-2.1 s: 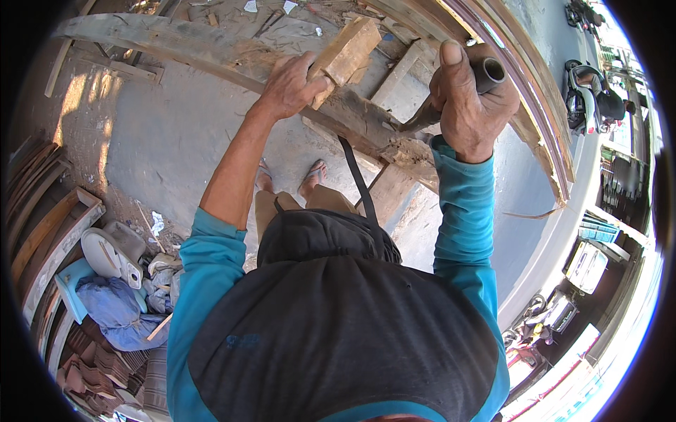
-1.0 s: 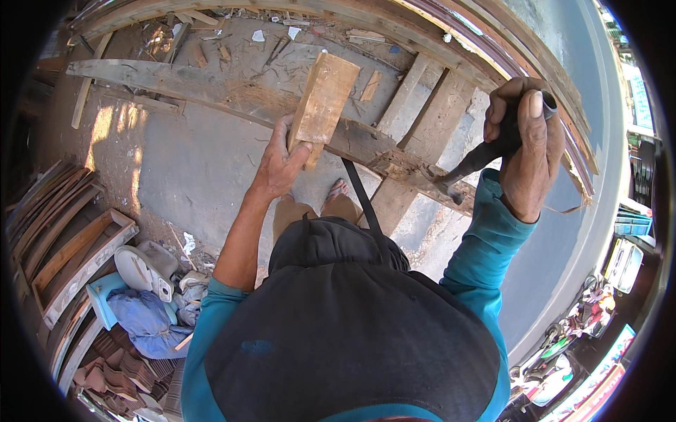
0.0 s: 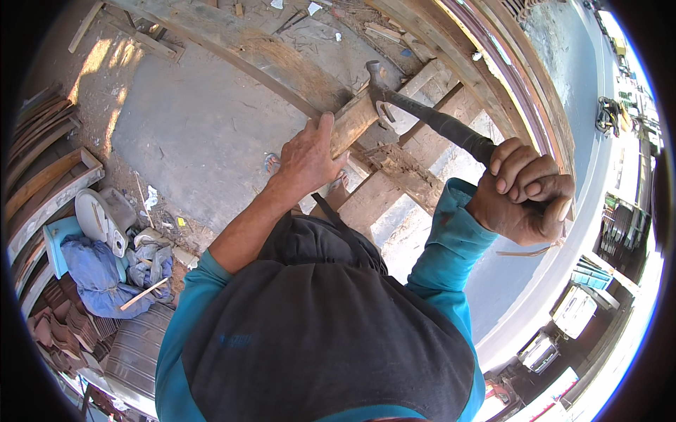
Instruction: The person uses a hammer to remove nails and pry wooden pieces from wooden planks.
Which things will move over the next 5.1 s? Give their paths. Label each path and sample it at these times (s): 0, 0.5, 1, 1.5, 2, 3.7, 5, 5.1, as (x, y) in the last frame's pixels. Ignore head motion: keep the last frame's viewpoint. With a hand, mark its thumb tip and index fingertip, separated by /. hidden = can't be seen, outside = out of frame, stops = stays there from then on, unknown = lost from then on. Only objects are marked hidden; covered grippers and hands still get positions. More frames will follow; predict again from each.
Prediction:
claw hammer with dark pipe handle: (446, 127) (450, 164) (437, 188) (379, 110) (415, 156) (404, 80) (356, 20) (353, 17)
short wooden block: (352, 122) (348, 116) (347, 115) (353, 119) (373, 129) (249, 72) (223, 54) (226, 54)
left hand: (344, 158)/(327, 118) (339, 159)/(315, 124) (336, 158)/(317, 131) (347, 154)/(329, 129) (371, 147)/(339, 131) (234, 86)/(260, 94) (217, 63)/(227, 76) (215, 64)/(228, 76)
right hand: (571, 208)/(536, 193) (546, 244)/(528, 233) (537, 252)/(507, 233) outside/(418, 14) (619, 114)/(555, 140) (494, 44)/(461, 62) outside/(334, 24) outside/(332, 22)

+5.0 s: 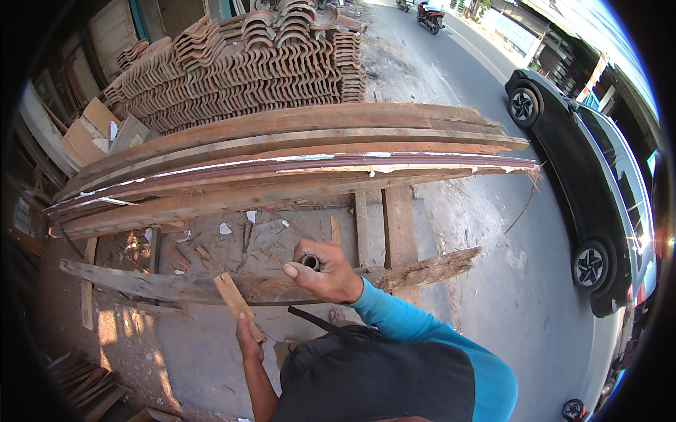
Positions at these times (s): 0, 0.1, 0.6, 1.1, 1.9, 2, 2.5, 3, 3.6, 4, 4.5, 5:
claw hammer with dark pipe handle: (309, 263) (306, 262) (259, 284) (280, 283) (250, 271) (258, 267) (251, 278) (256, 273) (229, 283) (226, 289) (244, 279) (236, 280)
short wooden block: (238, 305) (239, 304) (242, 301) (245, 301) (243, 298) (243, 299) (243, 302) (247, 295) (243, 301) (245, 299) (232, 291) (227, 289)
left hand: (241, 314)/(252, 317) (239, 315)/(252, 316) (240, 313)/(253, 315) (244, 315)/(256, 318) (245, 313)/(256, 311) (243, 313)/(256, 311) (247, 316)/(258, 316) (250, 310)/(257, 309) (246, 313)/(256, 311) (247, 313)/(258, 312) (251, 309)/(233, 315) (246, 305)/(227, 309)
right hand: (287, 269)/(302, 271) (284, 267)/(300, 270) (242, 289)/(259, 285) (254, 286)/(275, 289) (279, 219)/(280, 238) (294, 210)/(293, 231) (283, 239)/(290, 255) (287, 227)/(295, 242) (229, 247)/(247, 257) (225, 257)/(245, 267) (262, 236)/(272, 249) (245, 243)/(258, 250)

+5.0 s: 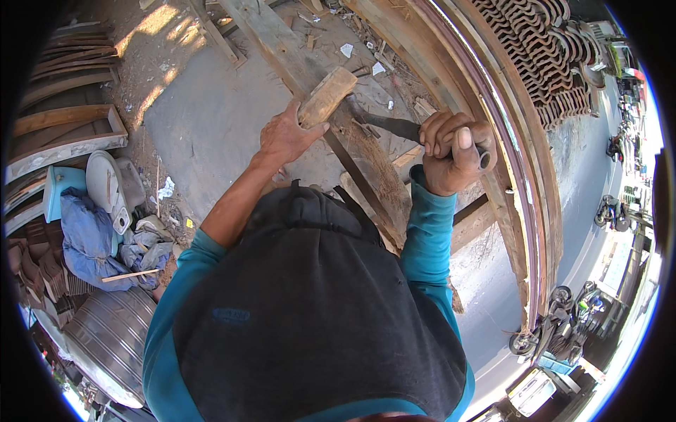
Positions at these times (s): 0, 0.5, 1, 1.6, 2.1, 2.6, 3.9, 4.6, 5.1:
claw hammer with dark pipe handle: (401, 128) (405, 135) (411, 140) (414, 129) (401, 111) (397, 93) (384, 98) (417, 31) (505, 110)
short wooden block: (326, 98) (315, 103) (325, 103) (319, 100) (330, 103) (336, 112) (339, 109) (348, 110) (323, 86)
left hand: (324, 129)/(299, 108) (315, 135)/(288, 113) (322, 134)/(300, 108) (316, 129)/(296, 108) (321, 131)/(301, 108) (329, 146)/(311, 118) (324, 137)/(307, 119) (331, 139)/(314, 120) (314, 90)/(337, 106)
right hand: (469, 131)/(455, 143) (482, 153)/(467, 159) (495, 164)/(472, 168) (486, 131)/(463, 146) (488, 103)/(463, 125) (497, 76)/(460, 89) (514, 93)/(477, 130) outside (514, 55)/(496, 65)

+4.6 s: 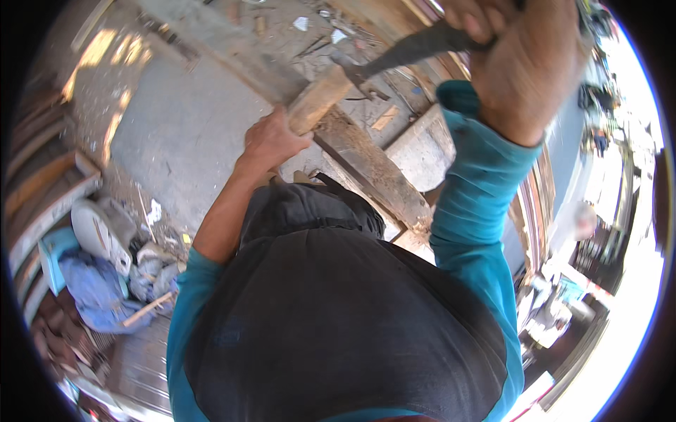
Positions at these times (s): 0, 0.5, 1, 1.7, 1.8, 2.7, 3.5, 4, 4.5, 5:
claw hammer with dark pipe handle: (417, 46) (513, 118) (416, 79) (440, 166) (431, 156) (353, 129) (364, 77) outside (302, 3) outside
short wooden block: (319, 99) (288, 86) (319, 73) (280, 43) (276, 43) (289, 62) (217, 36) (206, 18) (226, 25) (219, 31)
left hand: (310, 135)/(286, 119) (280, 94)/(308, 102) (315, 84)/(350, 100) (285, 60)/(291, 67) (277, 60)/(282, 63) (275, 79)/(278, 86) (209, 72)/(218, 56) (202, 45)/(202, 21) (217, 57)/(215, 27) (217, 58)/(206, 29)
right hand: outside (532, 68)/(506, 74) (561, 165)/(505, 147) (457, 133)/(429, 150) (442, 127)/(425, 142) (343, 110)/(359, 125) (471, 93)/(429, 109) outside outside outside

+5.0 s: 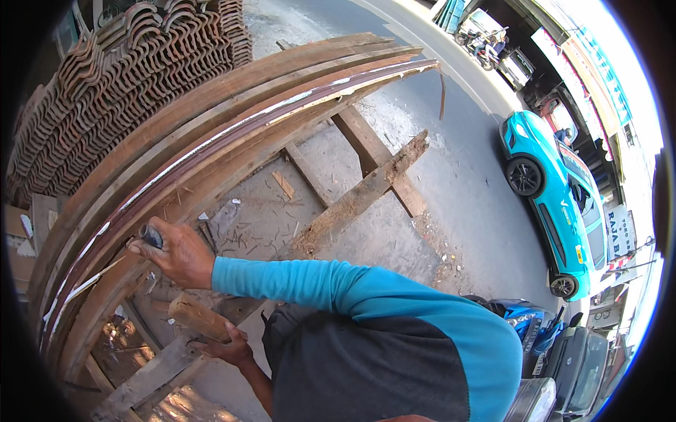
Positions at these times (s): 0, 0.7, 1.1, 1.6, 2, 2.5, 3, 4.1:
claw hammer with dark pipe handle: (152, 237) (155, 252) (258, 245) (351, 213) (325, 235) (321, 213) (328, 223) (309, 196)
short wooden block: (201, 319) (196, 320) (192, 321) (183, 325) (191, 323) (264, 301) (263, 302) (258, 289)
left hand: (226, 324)/(195, 329) (222, 326)/(193, 327) (217, 326)/(186, 336) (208, 331)/(181, 344) (214, 332)/(191, 337) (290, 308)/(270, 314) (288, 314)/(273, 321) (280, 298)/(275, 308)
right hand: (134, 250)/(150, 238) (150, 269)/(157, 248) (247, 258)/(252, 240) (330, 222)/(335, 222) (318, 251)/(322, 240) (315, 230)/(310, 216) (314, 241)/(318, 228) (304, 205)/(298, 200)

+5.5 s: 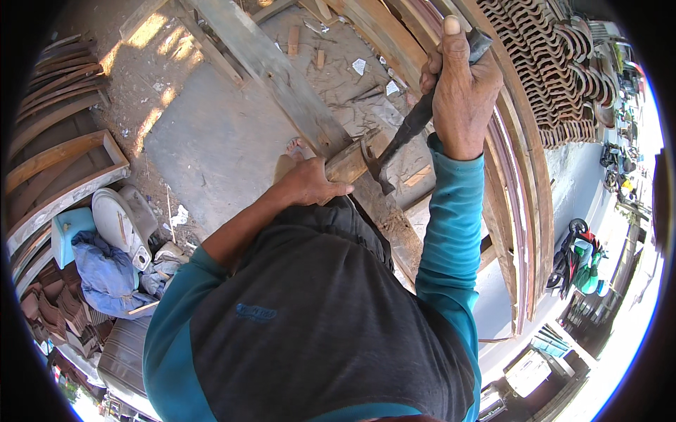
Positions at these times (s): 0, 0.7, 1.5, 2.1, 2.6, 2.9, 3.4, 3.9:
claw hammer with dark pipe handle: (415, 120) (447, 95) (427, 66) (440, 78) (479, 99) (468, 75) (459, 121) (477, 146)
short wooden block: (353, 160) (345, 162) (332, 165) (334, 153) (329, 157) (329, 154) (326, 160) (321, 160)
left hand: (350, 190)/(321, 170) (347, 189)/(316, 150) (339, 185)/(319, 151) (334, 186)/(315, 151) (333, 182)/(312, 146) (332, 182)/(312, 145) (329, 181)/(311, 143) (327, 180)/(311, 140)
right hand: (454, 26)/(440, 59) (478, 42)/(450, 57) (434, 43)/(418, 57) (445, 26)/(431, 44) (483, 77)/(465, 66) (466, 42)/(445, 60) (463, 97)/(441, 85) (482, 129)/(460, 134)

